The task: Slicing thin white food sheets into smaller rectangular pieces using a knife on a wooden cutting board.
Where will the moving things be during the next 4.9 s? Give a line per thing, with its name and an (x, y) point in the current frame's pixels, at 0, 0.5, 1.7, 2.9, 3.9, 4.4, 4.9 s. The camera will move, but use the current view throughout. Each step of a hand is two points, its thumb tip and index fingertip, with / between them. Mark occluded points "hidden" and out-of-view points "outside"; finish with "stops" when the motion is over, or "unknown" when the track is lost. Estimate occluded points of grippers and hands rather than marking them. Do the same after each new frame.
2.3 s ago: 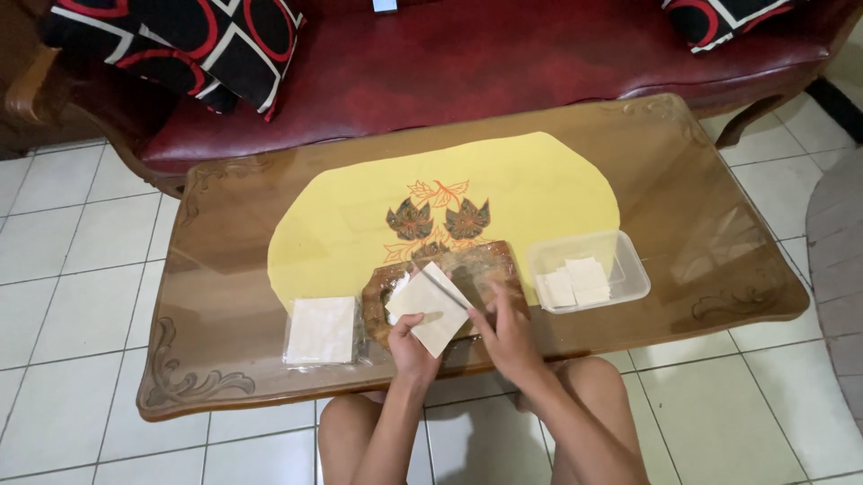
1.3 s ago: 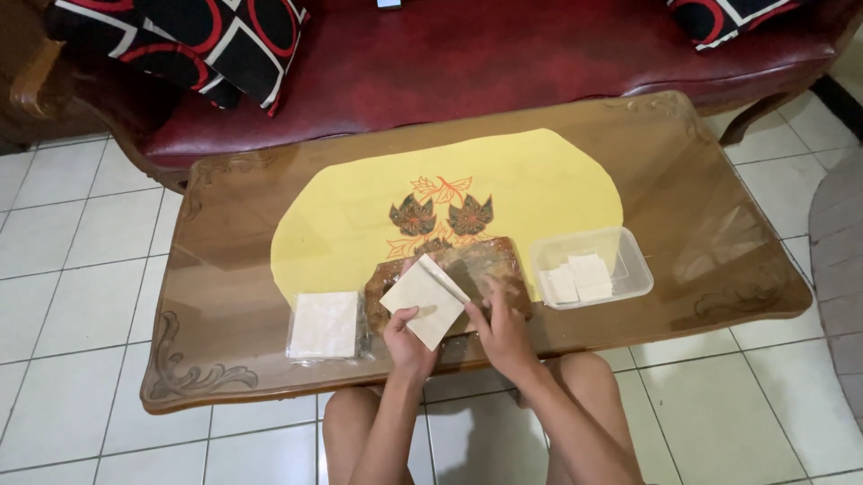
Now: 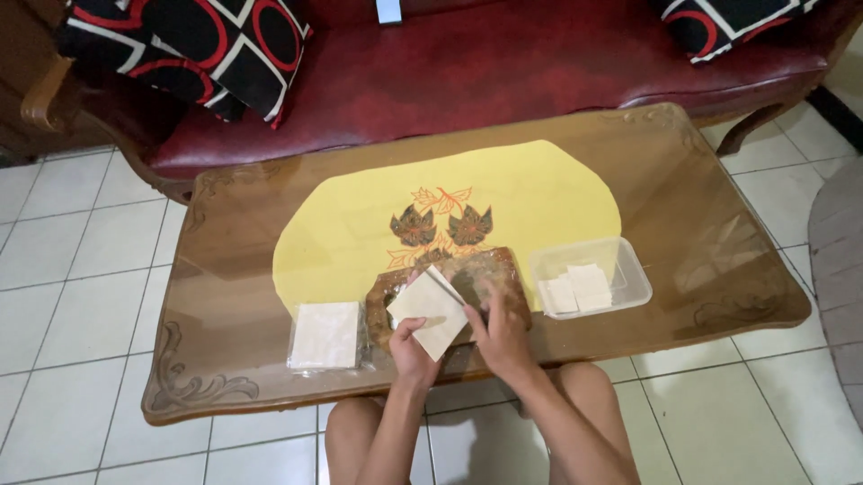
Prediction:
black-handled kitchen knife: (454, 294) (445, 310) (446, 302) (450, 304) (438, 317) (456, 295) (442, 316)
left hand: (416, 302)/(427, 278) (419, 301)/(432, 280) (425, 312)/(432, 295) (431, 320)/(432, 305) (418, 297)/(431, 275) stops
right hand: (464, 309)/(482, 280) (458, 317)/(476, 282) (456, 315)/(478, 281) (456, 313)/(475, 283) (450, 324)/(468, 289) (466, 302)/(490, 273) (456, 320)/(468, 287)

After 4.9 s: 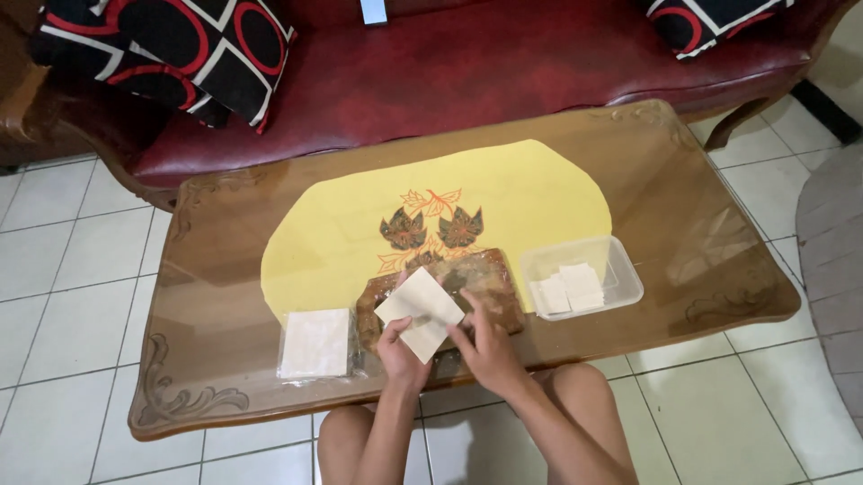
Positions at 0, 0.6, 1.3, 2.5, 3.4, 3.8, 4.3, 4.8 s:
left hand: (409, 299)/(417, 274) (400, 299)/(408, 274) (406, 306)/(410, 282) (407, 301)/(409, 272) (412, 316)/(404, 271) (412, 314)/(420, 294) (415, 317)/(406, 272) (412, 318)/(405, 278)
right hand: (449, 323)/(461, 289) (446, 330)/(461, 295) (451, 321)/(463, 290) (454, 324)/(471, 287) (445, 338)/(450, 296) (456, 325)/(460, 285) (445, 343)/(446, 299) (446, 333)/(453, 290)

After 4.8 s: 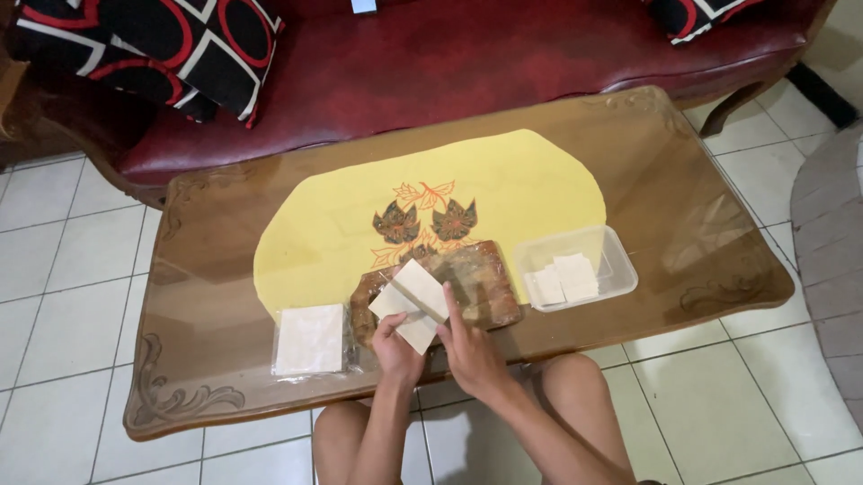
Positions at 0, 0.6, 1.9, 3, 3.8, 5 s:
black-handled kitchen knife: (429, 311) (433, 301) (437, 302) (431, 307) (415, 324) (437, 297)
left hand: (406, 313)/(398, 273) (405, 310)/(414, 292) (400, 296)/(412, 276) (410, 308)/(406, 289) (405, 299)/(398, 275) (394, 296)/(394, 273)
right hand: (440, 328)/(446, 285) (446, 313)/(453, 276) (447, 305)/(460, 262) (444, 316)/(454, 278) (433, 332)/(436, 293) (448, 309)/(462, 274)

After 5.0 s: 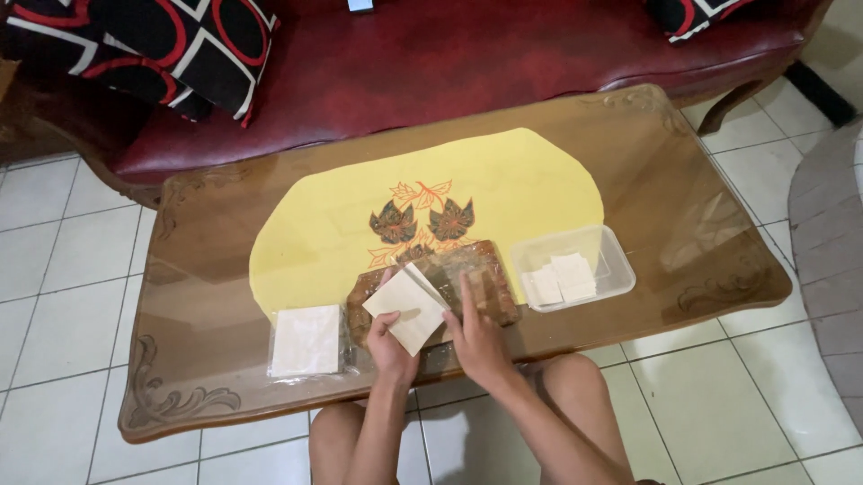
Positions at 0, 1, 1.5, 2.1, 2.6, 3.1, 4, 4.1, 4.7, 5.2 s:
square white dough sheet: (407, 309) (439, 292) (438, 305) (406, 293) stops
black-handled kitchen knife: (436, 298) (491, 259) (474, 264) (428, 306) (417, 318) (425, 308) (437, 295) (436, 297) (411, 319) (410, 318)
left hand: (392, 297)/(392, 275) (401, 304)/(422, 277) (427, 312)/(437, 292) (401, 315)/(406, 292) (403, 320)/(392, 291) (401, 315)/(406, 295) (403, 312)/(409, 293) (404, 313)/(406, 292) (398, 323)/(392, 294) (400, 315)/(386, 292)
right hand: (446, 310)/(461, 274) (468, 291)/(503, 258) (470, 295)/(501, 253) (446, 323)/(459, 277) (436, 332)/(448, 287) (439, 321)/(452, 282) (444, 301)/(460, 260) (442, 305)/(459, 261) (430, 336)/(434, 287) (427, 332)/(432, 285)

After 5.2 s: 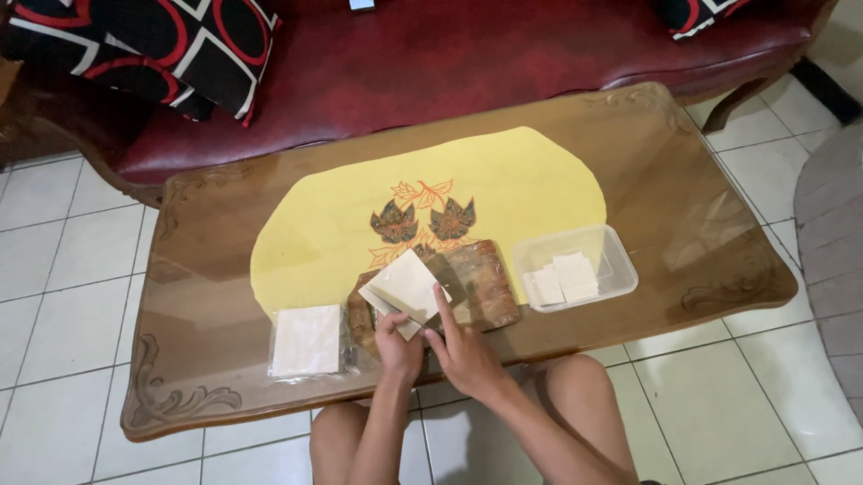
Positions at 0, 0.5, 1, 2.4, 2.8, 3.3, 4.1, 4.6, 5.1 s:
square white dough sheet: (405, 292) (404, 295) (406, 296) (403, 297) (414, 297) (420, 300) (444, 296) (446, 319) (407, 299)
black-handled kitchen knife: (410, 318) (428, 304) (435, 295) (437, 295) (440, 296) (441, 309) (515, 257) (506, 257) (422, 314)
left hand: (400, 314)/(386, 291) (403, 317)/(386, 292) (405, 318)/(389, 293) (398, 314)/(387, 289) (409, 316)/(398, 289) (412, 314)/(401, 288) (399, 302)/(416, 275) (436, 320)/(449, 317) (408, 317)/(413, 295)
right hand: (427, 332)/(433, 285) (439, 311)/(455, 266) (444, 308)/(460, 267) (448, 311)/(458, 273) (451, 304)/(466, 265) (448, 316)/(462, 276) (477, 287)/(504, 267) (469, 289)/(497, 257) (441, 325)/(451, 286)

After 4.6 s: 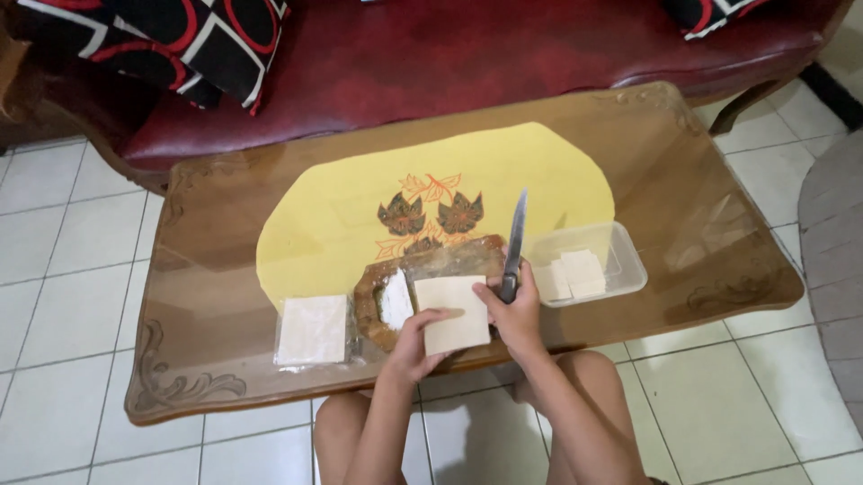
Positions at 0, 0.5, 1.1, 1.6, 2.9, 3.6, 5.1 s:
square white dough sheet: (452, 314) (413, 293) (414, 292) (414, 293) (413, 294) (420, 293) (423, 299)
black-handled kitchen knife: (514, 253) (429, 308) (439, 304) (447, 283) (439, 295) (450, 278) (442, 296)
left hand: (441, 315)/(454, 312) (413, 311)/(418, 289) (413, 297)/(420, 266) (413, 299)/(419, 271) (411, 291)/(418, 262) (416, 297)/(425, 276) (422, 294)/(431, 269)
right hand: (477, 284)/(505, 253) (448, 319)/(459, 280) (451, 303)/(466, 274) (451, 291)/(474, 264) (452, 294)/(484, 257) (463, 281)/(495, 245) (450, 298)/(474, 262)

